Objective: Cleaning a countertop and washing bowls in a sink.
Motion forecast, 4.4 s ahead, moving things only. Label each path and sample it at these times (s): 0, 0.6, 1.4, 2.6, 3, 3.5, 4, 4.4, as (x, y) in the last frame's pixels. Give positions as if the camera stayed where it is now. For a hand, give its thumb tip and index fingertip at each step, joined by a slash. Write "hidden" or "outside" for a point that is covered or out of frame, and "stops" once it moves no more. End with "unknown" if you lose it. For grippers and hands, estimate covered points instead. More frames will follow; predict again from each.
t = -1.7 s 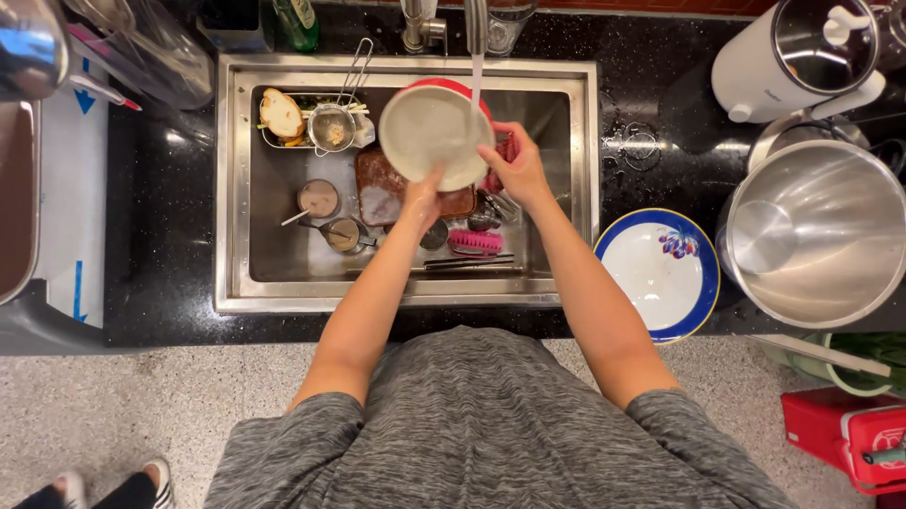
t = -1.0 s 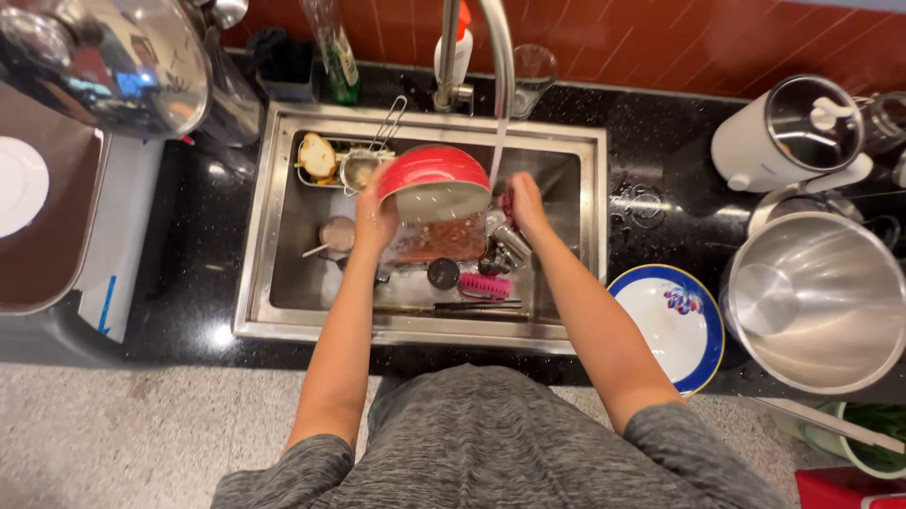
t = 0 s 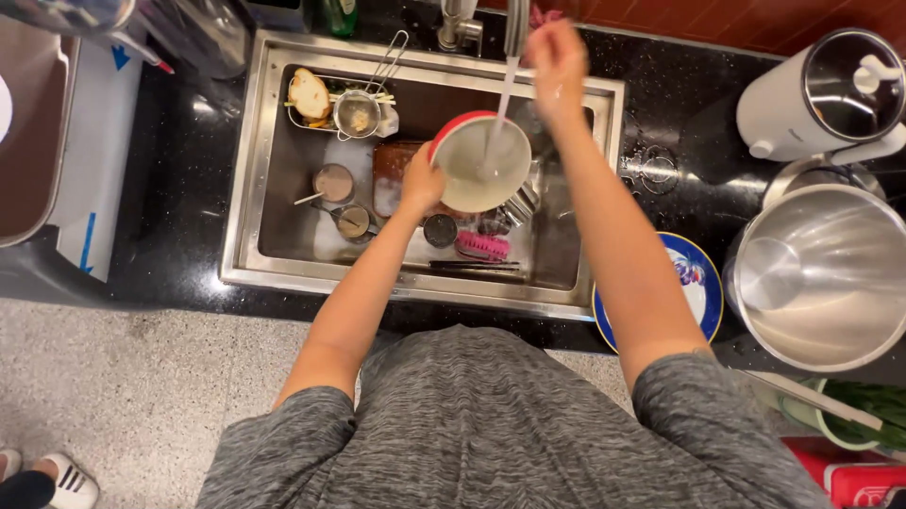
red bowl with cream inside: (481, 161) (469, 152) (502, 114) (531, 169) (487, 172) (487, 167) (499, 172) (524, 154)
left hand: (437, 165)/(443, 140) (429, 136)/(445, 107) (480, 143)/(481, 133) (524, 121)/(518, 116) (490, 123)/(484, 122) (497, 124)/(501, 115) (517, 131)/(515, 122) (500, 124)/(496, 124)
right hand: (529, 40)/(529, 45) (504, 152)/(491, 133) (547, 123)/(539, 123) (568, 166)/(570, 149) (531, 163)/(530, 145) (523, 161)/(517, 151) (536, 166)/(532, 155) (554, 168)/(554, 155)

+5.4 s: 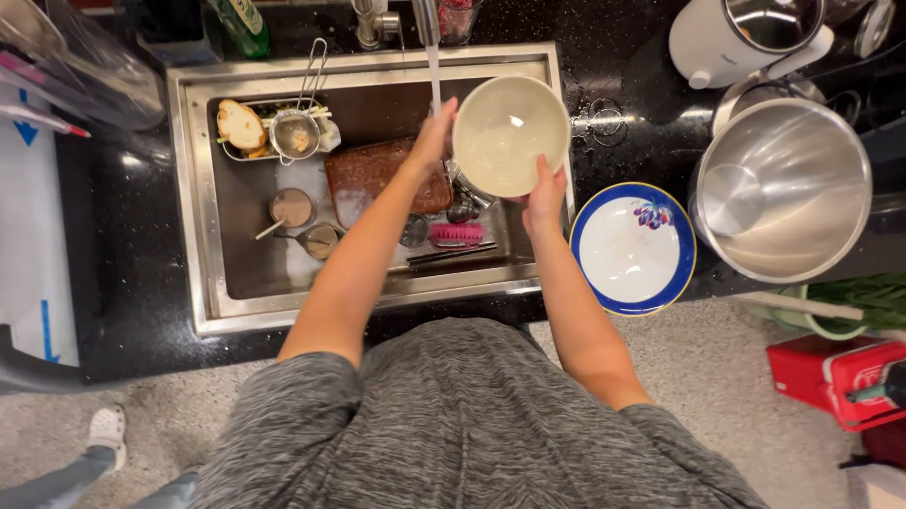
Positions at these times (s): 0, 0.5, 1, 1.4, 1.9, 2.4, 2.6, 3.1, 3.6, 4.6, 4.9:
red bowl with cream inside: (511, 136) (389, 153) (350, 142) (454, 148) (476, 110) (417, 107) (417, 119) (409, 151) (383, 201) (528, 142) (460, 146)
left hand: (448, 101)/(454, 130) (348, 172)/(341, 142) (313, 163)/(294, 126) (432, 103)/(425, 102) (449, 141)/(449, 121) (399, 145)/(388, 134) (396, 155)/(388, 141) (380, 187)/(378, 165) (372, 244)/(375, 227) (456, 77)/(459, 122) (429, 159)/(433, 145)
right hand: (542, 156)/(543, 144) (452, 103)/(447, 128) (441, 89)/(441, 116) (484, 160)/(489, 132) (520, 106)/(527, 76) (442, 129)/(437, 136) (440, 141)/(436, 149) (451, 98)/(433, 109) (428, 129)/(415, 113) (571, 145)/(581, 121) (496, 139)/(495, 123)

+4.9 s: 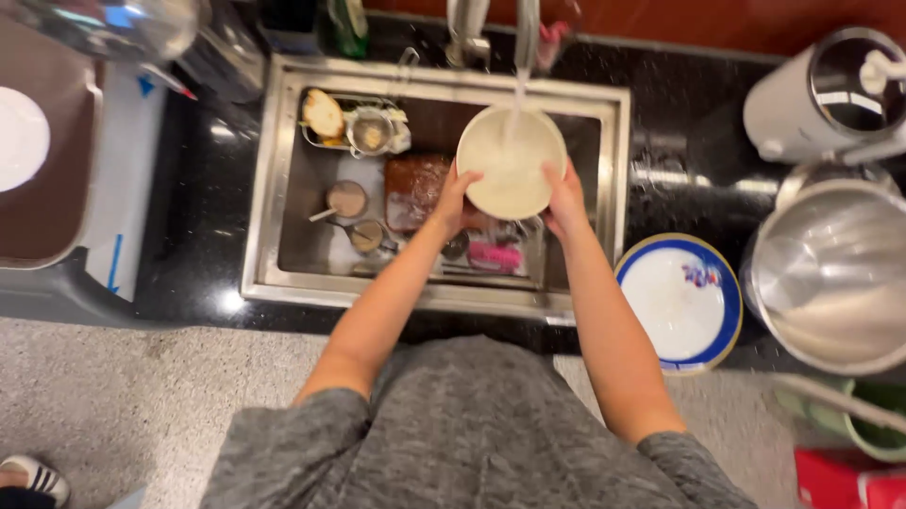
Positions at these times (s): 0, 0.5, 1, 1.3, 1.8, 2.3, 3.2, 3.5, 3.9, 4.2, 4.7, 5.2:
red bowl with cream inside: (511, 161) (495, 212) (494, 158) (548, 165) (500, 159) (441, 149) (530, 150) (496, 170) (452, 157) (477, 174) (520, 177) (489, 155)
left hand: (480, 168)/(485, 156) (464, 178)/(475, 189) (458, 139)/(470, 122) (541, 125)/(554, 115) (475, 176)/(479, 163) (429, 194)/(433, 178) (526, 106)/(549, 94) (458, 156)/(465, 144) (408, 165)/(435, 163) (422, 140)/(458, 154) (540, 127)/(545, 122) (407, 58)/(411, 108)
right hand: (548, 161)/(548, 146) (466, 180)/(457, 169) (521, 166)/(520, 155) (580, 174)/(594, 137) (546, 152)/(532, 114) (474, 83)/(490, 120) (553, 161)/(551, 155) (528, 144)/(526, 152) (459, 120)/(460, 119) (516, 139)/(492, 154) (554, 179)/(545, 170) (518, 132)/(505, 110)

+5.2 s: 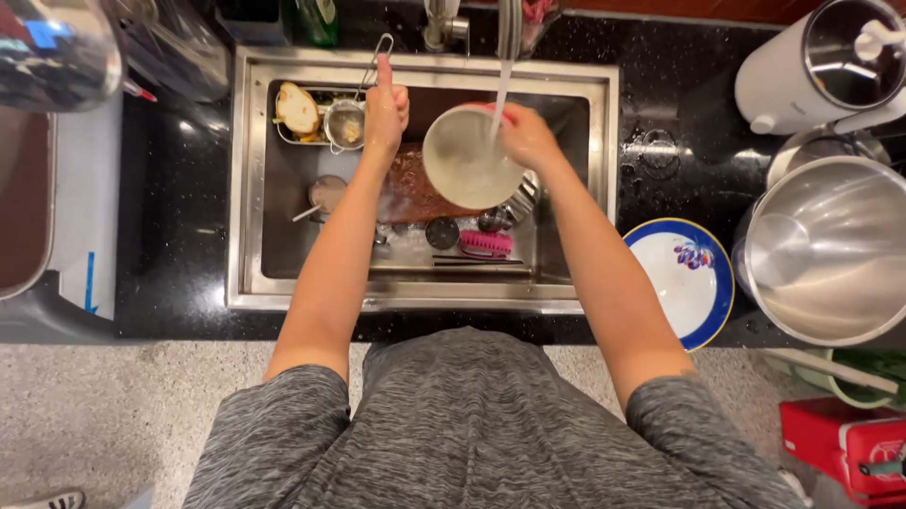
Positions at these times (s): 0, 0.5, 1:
red bowl with cream inside: (474, 156) (490, 165) (520, 162)
left hand: (384, 60)/(391, 111) (474, 61)/(474, 58) (490, 81)/(496, 93)
right hand: (503, 131)/(488, 109) (522, 184)/(522, 148) (564, 177)/(560, 134)

